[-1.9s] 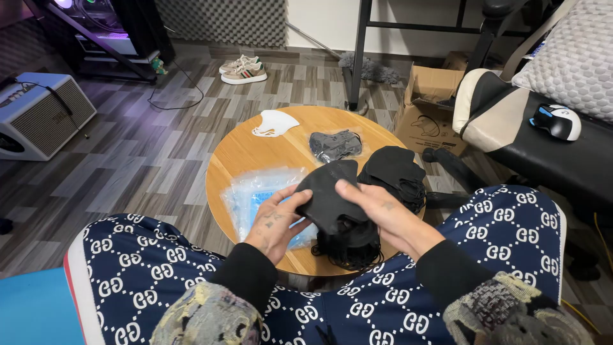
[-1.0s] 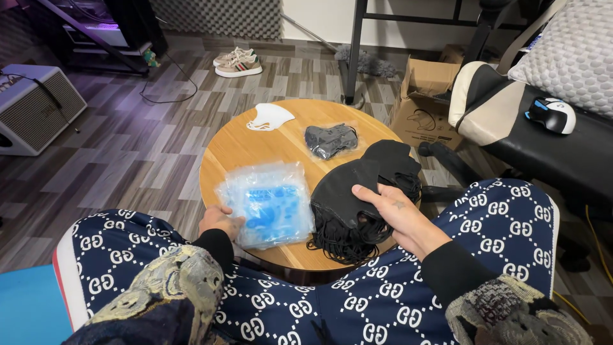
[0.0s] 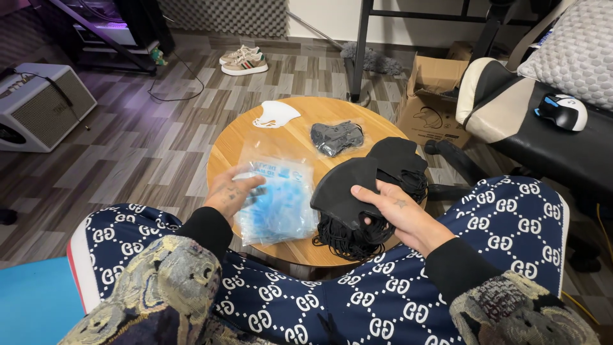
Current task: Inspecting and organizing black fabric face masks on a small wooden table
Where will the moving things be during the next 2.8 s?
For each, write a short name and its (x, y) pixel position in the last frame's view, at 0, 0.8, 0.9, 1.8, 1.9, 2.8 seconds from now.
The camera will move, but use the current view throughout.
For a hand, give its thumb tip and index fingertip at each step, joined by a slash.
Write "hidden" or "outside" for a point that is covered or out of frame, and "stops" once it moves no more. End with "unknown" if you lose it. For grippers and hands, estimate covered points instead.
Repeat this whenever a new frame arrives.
stack of black face masks: (344, 192) (352, 159) (352, 157) (325, 207) (322, 201) (308, 201)
clear plastic bag: (276, 196) (289, 184) (292, 184) (311, 204) (311, 201) (317, 206)
left hand: (273, 177)/(256, 168) (289, 179)/(281, 179) (292, 181)/(282, 179) (318, 193)/(314, 185) (313, 185)/(310, 179) (310, 194)/(306, 196)
right hand: (352, 188)/(353, 187) (355, 160)/(359, 151) (357, 157)/(361, 149) (324, 205)/(332, 200) (332, 198)/(335, 196) (316, 198)/(311, 192)

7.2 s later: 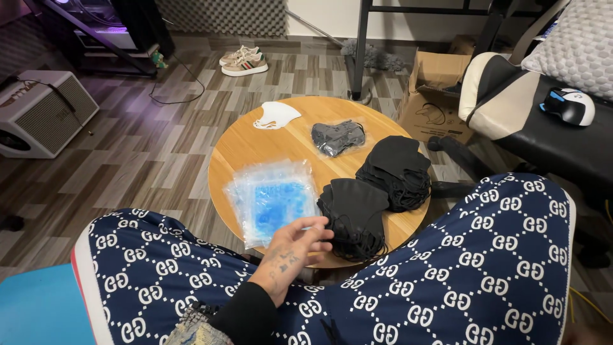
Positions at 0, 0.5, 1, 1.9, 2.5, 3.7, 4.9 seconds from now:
bunch of black face masks: (354, 201) (354, 201) (354, 201) (315, 208) (304, 220) (301, 206) (328, 218)
black face mask: hidden hidden hidden (361, 215) (350, 203) (338, 223) hidden
left hand: (321, 224)/(329, 220) (286, 211)/(291, 206) (288, 223)/(295, 221) (315, 192)/(312, 200) (299, 216)/(305, 214) (313, 195)/(317, 204) (295, 189)/(304, 185)
right hand: (561, 343)/(597, 292) (399, 176)/(397, 166) (367, 213)/(373, 183) (343, 184)/(344, 179) (359, 214)/(365, 187) (335, 197)/(335, 199) (334, 190)/(326, 197)

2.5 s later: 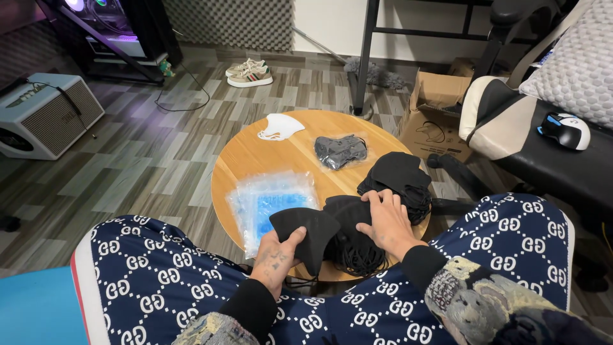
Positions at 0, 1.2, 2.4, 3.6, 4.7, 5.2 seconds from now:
bunch of black face masks: (306, 231) (304, 217) (331, 230) (309, 227) (305, 220) (321, 227)
black face mask: (351, 216) (340, 235) hidden hidden hidden hidden
black face mask: hidden hidden hidden (349, 215) (364, 222) hidden
left hand: (301, 227)/(307, 225) (316, 207)/(319, 216) (300, 200)/(308, 197) (307, 213)/(300, 221) (304, 210)/(302, 219) (320, 216)/(325, 218)
right hand: (359, 227)/(365, 201) (338, 209)/(337, 211) (337, 203)/(329, 209) (357, 228)/(363, 198) (378, 195)/(369, 194) (337, 208)/(338, 204)

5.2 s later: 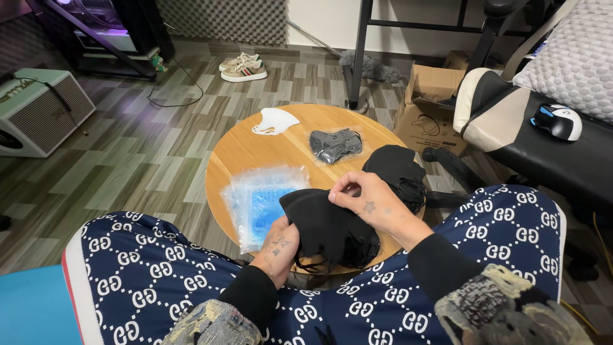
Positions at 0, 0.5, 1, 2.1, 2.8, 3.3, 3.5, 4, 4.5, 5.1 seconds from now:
bunch of black face masks: (316, 219) (320, 220) (325, 221) (298, 218) (296, 216) (293, 211) (308, 215) (316, 216) stops
left hand: (314, 209)/(320, 211) (310, 190)/(306, 209) (290, 194)/(299, 189) (295, 208)/(288, 217) (293, 208)/(287, 217) (302, 198)/(305, 210) (312, 203)/(313, 210) (291, 191)/(324, 204) (286, 183)/(300, 184) (281, 182)/(302, 184)
right hand: (332, 201)/(333, 197) (333, 195)/(334, 190) (337, 192)/(330, 198) (352, 218)/(359, 196) (365, 195)/(367, 190) (345, 193)/(339, 188) (334, 200)/(336, 196) (328, 198)/(334, 198) (337, 194)/(330, 201) (335, 196)/(326, 206)

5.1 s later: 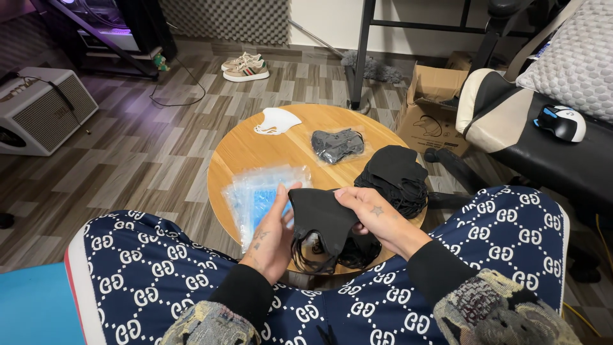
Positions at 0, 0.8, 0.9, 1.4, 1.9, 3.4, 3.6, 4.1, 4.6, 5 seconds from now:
bunch of black face masks: (321, 217) (307, 217) (305, 217) (303, 216) (300, 211) (321, 216) (324, 216) (322, 218) (317, 215) (301, 214)
black face mask: hidden (344, 209) (344, 208) (348, 209) (370, 192) hidden hidden hidden hidden hidden
left hand: (284, 181)/(304, 183) (308, 208)/(299, 218) (302, 210)/(296, 219) (301, 209)/(292, 217) (299, 203)/(292, 212) (311, 193)/(312, 204) (283, 187)/(296, 180) (290, 192)/(300, 185) (316, 210)/(319, 222) (301, 208)/(297, 214)
right hand: (337, 195)/(328, 205) (351, 220)/(356, 197) (352, 221)/(359, 193) (361, 207)/(365, 196) (380, 175)/(382, 170) (330, 189)/(328, 195) (337, 189)/(331, 197) (329, 194)/(322, 209) (330, 187)/(325, 197) (352, 218)/(357, 195)

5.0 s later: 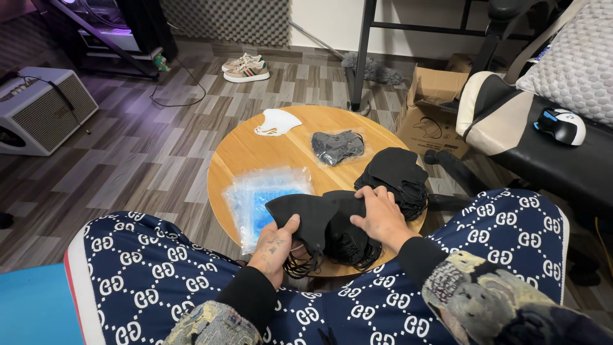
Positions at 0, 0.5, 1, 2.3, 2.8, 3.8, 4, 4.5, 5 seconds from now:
bunch of black face masks: (303, 217) (302, 216) (299, 213) (322, 220) (325, 222) (303, 219) (304, 219) (305, 218) (300, 214)
black face mask: (346, 211) (346, 210) (368, 207) hidden hidden hidden hidden hidden hidden
black face mask: hidden hidden hidden hidden hidden (345, 211) (345, 211) (345, 210) (360, 211)
left hand: (303, 211)/(299, 217) (295, 215)/(305, 218) (292, 212)/(301, 212) (310, 195)/(312, 208) (290, 195)/(300, 185) (301, 212)/(299, 221) (301, 213)/(298, 220) (299, 215)/(306, 221) (295, 210)/(303, 212)
right hand: (353, 221)/(359, 198) (360, 215)/(364, 198) (378, 181)/(369, 191) (331, 199)/(331, 189) (330, 195)/(325, 204) (353, 202)/(356, 199) (353, 220)/(362, 199) (363, 206)/(366, 199) (378, 186)/(369, 189)

